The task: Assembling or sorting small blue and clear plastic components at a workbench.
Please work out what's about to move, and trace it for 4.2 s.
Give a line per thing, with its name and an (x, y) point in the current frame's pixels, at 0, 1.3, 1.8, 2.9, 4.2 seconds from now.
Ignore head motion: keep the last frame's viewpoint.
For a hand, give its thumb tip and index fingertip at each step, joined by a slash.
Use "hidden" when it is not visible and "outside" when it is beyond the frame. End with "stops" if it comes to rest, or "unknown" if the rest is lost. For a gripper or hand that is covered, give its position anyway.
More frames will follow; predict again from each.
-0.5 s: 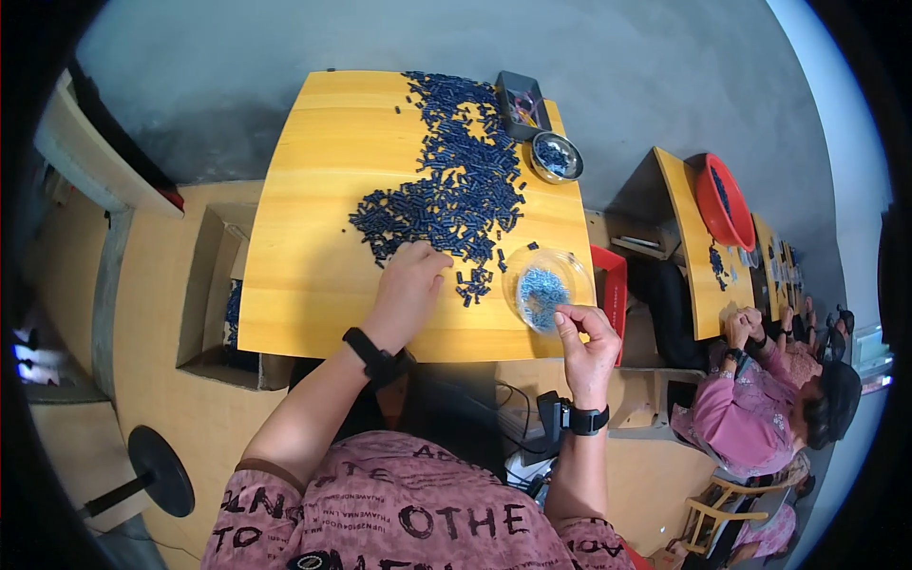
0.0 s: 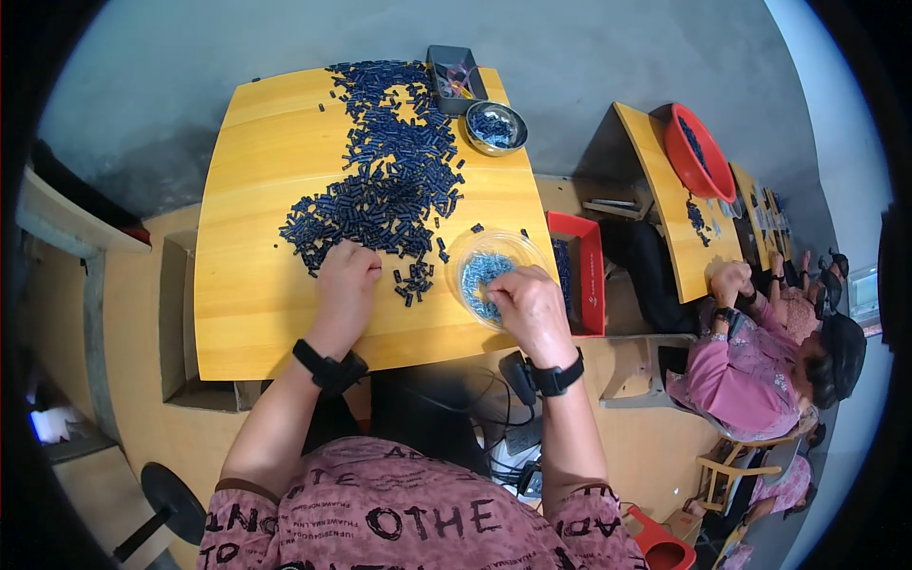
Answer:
dark blue plastic sleeve: hidden (366, 344) (368, 356) (358, 372) (359, 354)
tiny clear blue plastic insert: hidden (487, 291) (401, 351) (361, 379) hidden
left hand: (372, 271)/(372, 265) (358, 350)/(362, 338) (358, 362)/(364, 350) (348, 372)/(350, 366) (351, 355)/(354, 344)
right hand: (499, 294)/(499, 290) (493, 299)/(497, 293) (422, 343)/(423, 329) (372, 378)/(371, 369) (373, 363)/(366, 354)

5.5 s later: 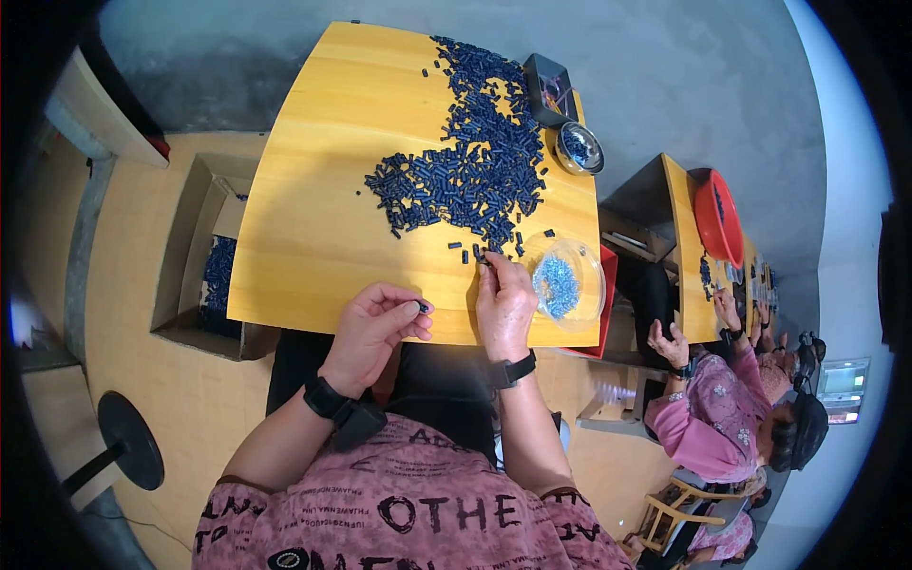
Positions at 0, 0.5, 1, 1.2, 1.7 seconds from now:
dark blue plastic sleeve: (483, 261) (471, 282) (462, 281) (465, 285) (447, 327)
right hand: (487, 270)/(490, 257) (481, 288)/(482, 277) (472, 286)/(478, 275) (470, 290)/(473, 279) (453, 335)/(455, 322)

